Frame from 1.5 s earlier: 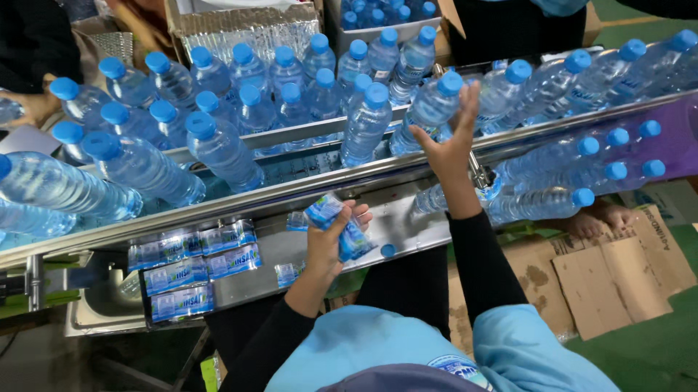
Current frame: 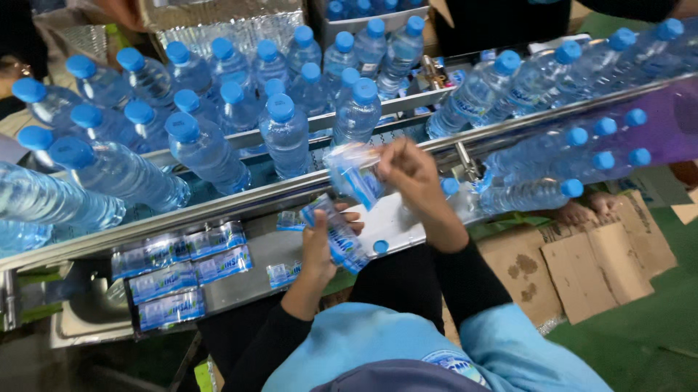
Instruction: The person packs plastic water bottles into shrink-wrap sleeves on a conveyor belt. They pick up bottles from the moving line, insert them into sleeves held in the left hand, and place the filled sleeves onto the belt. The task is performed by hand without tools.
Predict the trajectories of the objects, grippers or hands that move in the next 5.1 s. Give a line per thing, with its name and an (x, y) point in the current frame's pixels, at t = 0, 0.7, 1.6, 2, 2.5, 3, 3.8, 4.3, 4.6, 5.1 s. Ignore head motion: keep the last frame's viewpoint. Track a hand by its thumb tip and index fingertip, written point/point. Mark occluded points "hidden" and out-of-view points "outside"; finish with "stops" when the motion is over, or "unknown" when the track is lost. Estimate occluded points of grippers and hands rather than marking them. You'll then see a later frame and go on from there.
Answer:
blue label sleeve: (354, 174) (353, 121) hidden hidden hidden hidden hidden hidden hidden hidden
blue label sleeve: hidden hidden hidden hidden (354, 167) (354, 119) hidden hidden hidden hidden
blue label sleeve: hidden hidden hidden hidden hidden hidden (405, 83) (405, 105) hidden hidden
left hand: (314, 210)/(343, 207) (330, 211)/(333, 201) (319, 202)/(339, 200) (340, 207)/(342, 193) (318, 202)/(345, 201) (314, 202)/(337, 200) (318, 200)/(343, 200) (343, 209)/(343, 193) (351, 206)/(354, 213) (337, 202)/(356, 199)
right hand: (380, 170)/(383, 167) (328, 124)/(356, 70) (373, 93)/(370, 92) (385, 122)/(453, 73) (374, 163)/(377, 156) (341, 118)/(376, 68) (404, 100)/(415, 100) (390, 116)/(440, 71) (401, 151)/(438, 118) (385, 125)/(388, 125)

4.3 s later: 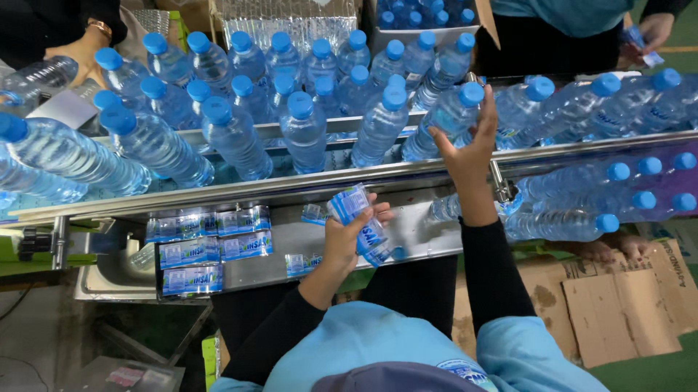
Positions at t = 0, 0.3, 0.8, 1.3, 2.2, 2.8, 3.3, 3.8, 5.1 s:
stack of blue label sleeves: (361, 223) (369, 230) (371, 230) (362, 223) (348, 226) (361, 222) (365, 228) (351, 224) (339, 219)
blue label sleeve: hidden hidden hidden hidden (420, 81) (431, 118) hidden hidden hidden
blue label sleeve: hidden hidden hidden hidden hidden hidden (382, 206) (388, 119) hidden
left hand: (372, 211)/(373, 196) (381, 209)/(382, 217) (368, 203)/(386, 204) (374, 211)/(380, 204) (344, 200)/(360, 202) (373, 210)/(376, 192) (356, 207)/(354, 216) (356, 212)/(360, 192) (345, 198)/(352, 192)
right hand: (432, 127)/(491, 89) (441, 161)/(484, 134) (429, 134)/(432, 134) (409, 132)/(470, 94) (425, 102)/(433, 106) (423, 121)/(468, 85) (401, 193)/(404, 189) (393, 107)/(406, 75) (361, 135)/(408, 85)

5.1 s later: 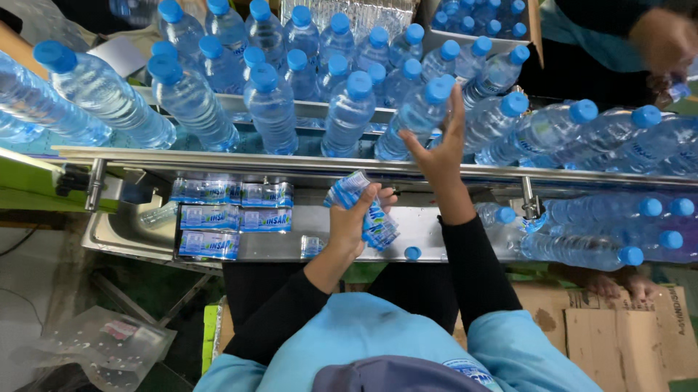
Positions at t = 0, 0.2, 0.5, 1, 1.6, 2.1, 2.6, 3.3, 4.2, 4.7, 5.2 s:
stack of blue label sleeves: (364, 209) (367, 214) (349, 204) (342, 207) (354, 202) (350, 205) (346, 197) (363, 203) (363, 212) (346, 195) (360, 207)
blue label sleeve: hidden hidden (372, 119) (374, 103) hidden hidden hidden hidden hidden hidden hidden
blue label sleeve: hidden hidden hidden hidden hidden hidden hidden hidden hidden (366, 186) (422, 101)
left hand: (374, 189)/(381, 185) (372, 188)/(373, 193) (322, 176)/(357, 177) (328, 179)/(354, 180) (365, 185)/(365, 176) (333, 178)/(362, 179) (357, 183)/(361, 177) (356, 177)/(377, 187) (369, 187)/(371, 189) (354, 187)/(353, 184) (369, 190)/(374, 173)
right hand: (402, 130)/(460, 87) (376, 191)/(413, 148) (389, 127)/(397, 128) (389, 107)/(386, 113) (409, 135)/(486, 106) (393, 114)/(400, 114) (369, 135)/(417, 87) (417, 164)/(426, 165) (377, 200)/(383, 193) (378, 189)/(381, 180) (421, 84)/(426, 80)

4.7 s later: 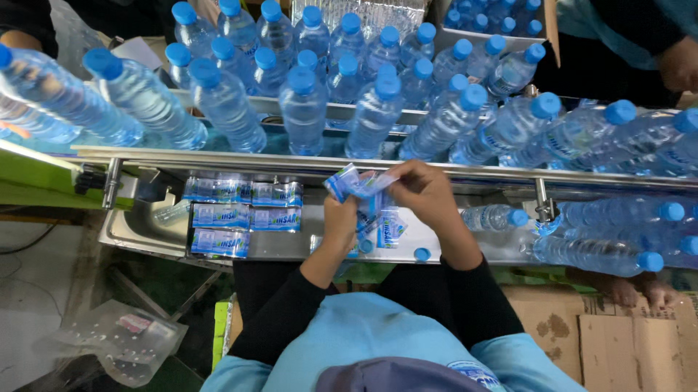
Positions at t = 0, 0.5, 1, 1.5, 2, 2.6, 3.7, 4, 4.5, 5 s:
stack of blue label sleeves: (354, 194) (368, 206) (368, 205) (354, 204) (361, 199) (366, 202) (380, 212) (376, 209) (370, 201) (368, 204)
blue label sleeve: (374, 185) (431, 100) hidden hidden hidden hidden hidden hidden hidden hidden
blue label sleeve: hidden hidden hidden hidden hidden hidden hidden (519, 124) (505, 126) hidden
left hand: (363, 185)/(361, 182) (377, 189)/(382, 172) (381, 190)/(378, 187) (360, 186)/(374, 183) (371, 181)/(375, 178) (368, 179)/(383, 183) (395, 196)/(390, 193) (377, 181)/(393, 190) (381, 190)/(386, 179) (364, 184)/(371, 189)
right hand: (387, 188)/(389, 179) (431, 82)/(436, 79) (389, 191)/(417, 154) (388, 97)/(393, 104) (406, 141)/(480, 100) (451, 95)/(451, 95) (386, 208)/(396, 197) (534, 131)/(540, 138) (491, 132)/(575, 92) (419, 174)/(427, 173)

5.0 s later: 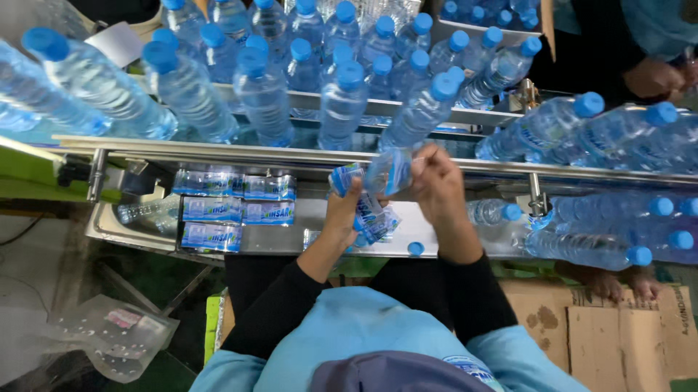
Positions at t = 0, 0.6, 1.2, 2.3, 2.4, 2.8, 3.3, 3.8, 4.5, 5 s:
blue label sleeve: (389, 172) (400, 111) hidden hidden hidden hidden hidden hidden hidden hidden
blue label sleeve: hidden hidden hidden (505, 71) (461, 96) hidden hidden hidden hidden hidden
blue label sleeve: hidden hidden hidden hidden hidden hidden (417, 141) (423, 116) hidden hidden
left hand: (357, 180)/(364, 185) (363, 176)/(367, 168) (351, 174)/(373, 177) (368, 171)/(387, 178) (368, 170)/(387, 178) (384, 181)/(387, 169) (364, 179)/(386, 183) (378, 180)/(379, 167) (371, 179)/(387, 182) (385, 187)/(383, 186)
right hand: (412, 170)/(420, 168) (384, 129)/(442, 74) (426, 96)/(431, 95) (480, 94)/(489, 93) (449, 105)/(456, 99) (451, 127)/(522, 92) (435, 143)/(444, 148) (409, 133)/(475, 82) (446, 79)/(447, 72) (392, 189)/(434, 154)

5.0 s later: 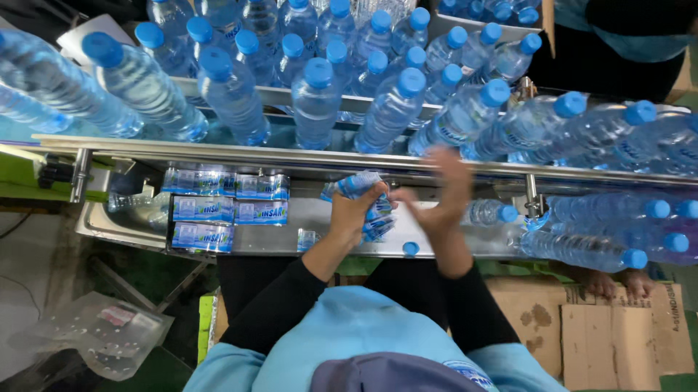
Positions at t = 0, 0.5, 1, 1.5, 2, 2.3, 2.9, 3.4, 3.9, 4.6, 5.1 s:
blue label sleeve: hidden hidden hidden (382, 178) (384, 81) hidden hidden hidden hidden hidden hidden
left hand: (382, 187)/(380, 186) (372, 180)/(393, 187) (388, 182)/(390, 184) (371, 178)/(372, 182) (369, 190)/(377, 178) (367, 179)/(370, 164) (384, 183)/(385, 191) (377, 192)/(390, 183) (380, 178)/(382, 188) (374, 182)/(378, 167) (364, 174)/(384, 179)
right hand: (389, 191)/(432, 156) (465, 88)/(476, 85) (414, 187)/(459, 151) (397, 172)/(401, 165) (385, 77)/(384, 66) (396, 114)/(450, 64) (383, 191)/(396, 180) (445, 81)/(449, 70) (381, 193)/(388, 183) (395, 126)/(459, 72) (446, 124)/(453, 126)

